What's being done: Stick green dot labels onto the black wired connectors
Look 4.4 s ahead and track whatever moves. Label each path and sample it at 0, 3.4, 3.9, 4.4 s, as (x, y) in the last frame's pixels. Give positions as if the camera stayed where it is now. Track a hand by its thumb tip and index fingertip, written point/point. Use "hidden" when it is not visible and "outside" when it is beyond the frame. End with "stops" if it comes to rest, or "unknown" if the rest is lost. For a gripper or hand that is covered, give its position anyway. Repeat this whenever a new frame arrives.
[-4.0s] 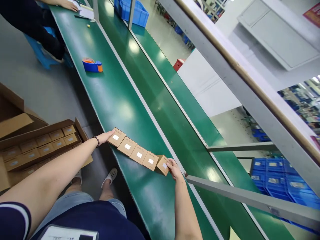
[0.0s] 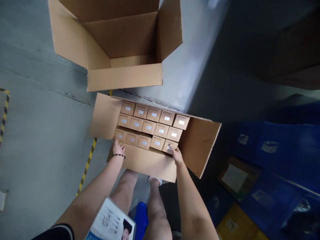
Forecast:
right hand: (170, 145)/(171, 143) outside unknown

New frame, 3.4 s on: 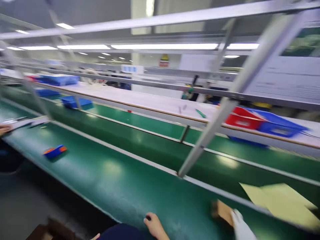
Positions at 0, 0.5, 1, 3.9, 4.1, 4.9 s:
small brown cardboard box: (222, 211) (222, 211) (222, 211) hidden hidden (101, 163)
small brown cardboard box: hidden hidden hidden (162, 179) (157, 177) (136, 175)
small brown cardboard box: hidden hidden hidden (179, 180) (176, 178) (151, 179)
black adapter with cable and white label: hidden hidden hidden (166, 187) (159, 185) (135, 186)
black adapter with cable and white label: hidden hidden hidden hidden (184, 206) (168, 202)
right hand: (145, 220)/(142, 218) (140, 219)/(142, 213) (143, 215)/(146, 211) (171, 187)/(175, 183) (162, 180)/(169, 180) (140, 181)/(140, 179)

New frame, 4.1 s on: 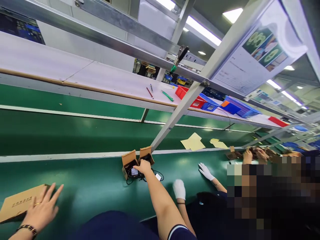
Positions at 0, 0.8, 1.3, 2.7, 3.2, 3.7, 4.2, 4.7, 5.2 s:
small brown cardboard box: (130, 165) (105, 179) (105, 179) (103, 181) (103, 180) (102, 179) (102, 182) (102, 179) (95, 186)
small brown cardboard box: (146, 157) (124, 171) (122, 171) (120, 173) stops
black adapter with cable and white label: (134, 172) (109, 191) (106, 192) (101, 189) (98, 189) (99, 188) (98, 190) (98, 184) (93, 192)
black adapter with cable and white label: (158, 177) (145, 181) stops
right hand: (136, 167)/(141, 162) (114, 182)/(112, 179) (113, 185)/(113, 182) (107, 190)/(109, 186) (102, 183)/(102, 182) unknown

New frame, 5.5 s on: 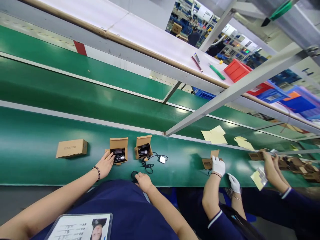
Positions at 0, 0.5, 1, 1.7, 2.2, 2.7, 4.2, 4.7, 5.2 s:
small brown cardboard box: (71, 148) (71, 148) (71, 148) (71, 148) (71, 148) (71, 148) (81, 157) (78, 161) (49, 151)
small brown cardboard box: (118, 152) (117, 152) (118, 152) (117, 156) (117, 157) (118, 156) (112, 148) (88, 144) (49, 133)
black ring clamp: (134, 176) (114, 157) hidden hidden hidden hidden hidden hidden hidden
left hand: (111, 165)/(115, 161) (108, 160)/(105, 150) (118, 170)/(121, 158) (110, 173)/(120, 166) (115, 165)/(119, 151) (116, 166)/(119, 152) (90, 160)/(81, 146) (98, 157)/(98, 151) (113, 152)/(116, 146)
right hand: (137, 184)/(137, 178) (120, 164)/(118, 161) (124, 160)/(121, 154) (125, 161)/(123, 151) (122, 165)/(119, 154) (119, 166)/(116, 163) (115, 160)/(115, 144) (123, 157)/(121, 149) (146, 154)/(145, 152)

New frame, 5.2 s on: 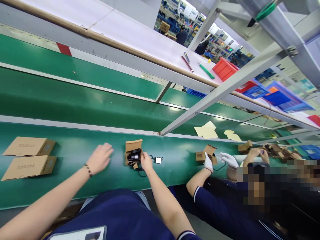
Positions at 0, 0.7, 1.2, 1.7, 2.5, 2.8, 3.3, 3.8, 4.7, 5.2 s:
small brown cardboard box: (134, 153) (116, 154) (114, 156) (114, 156) (115, 150) (116, 150) (119, 157) (119, 157) (114, 163) (114, 165)
black adapter with cable and white label: (158, 160) (139, 167) (136, 172) (136, 162) (118, 154) (121, 154) (120, 162) (123, 161) (116, 166) (114, 170)
black ring clamp: hidden hidden (88, 160) (83, 173) stops
left hand: (106, 159)/(109, 152) (117, 154)/(118, 153) (85, 161)/(83, 161) (120, 178)/(125, 176) (117, 158)/(117, 151) (119, 160)/(118, 155) (118, 157)/(119, 157) (119, 164)/(118, 162) (110, 171)/(114, 167) (113, 173)/(116, 172)
right hand: (141, 156)/(141, 154) (139, 173)/(139, 164) (135, 180)/(133, 170) (132, 162)/(128, 162) (123, 157)/(120, 154) (125, 160)/(122, 157) (125, 170)/(123, 166) (127, 164)/(125, 162) (123, 164)/(121, 162) (119, 165)/(116, 165)

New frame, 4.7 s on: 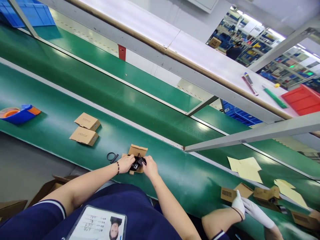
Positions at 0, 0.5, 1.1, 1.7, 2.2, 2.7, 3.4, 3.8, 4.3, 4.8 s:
black adapter with cable and white label: (138, 163) (136, 165) (132, 165) (130, 161) (132, 165) (132, 166) (135, 165) hidden hidden hidden
black ring clamp: (113, 157) (113, 157) (113, 157) (113, 157) (113, 157) (113, 157) (126, 155) hidden hidden hidden
left hand: (131, 165)/(135, 163) (133, 168)/(135, 169) (133, 176)/(137, 168) (128, 183)/(133, 174) (128, 176)/(133, 168) (128, 174)/(132, 165) (128, 161)/(123, 164) (143, 167)/(141, 169) (126, 174)/(137, 167) (130, 171)/(140, 171)
right hand: (144, 164)/(143, 161) (141, 164)/(138, 162) (134, 162)/(132, 159) (134, 164)/(134, 163) (137, 167)/(135, 162) (135, 168)/(134, 161) (150, 175)/(148, 170) (143, 176)/(143, 164) (140, 173)/(140, 164) (145, 160)/(144, 154)

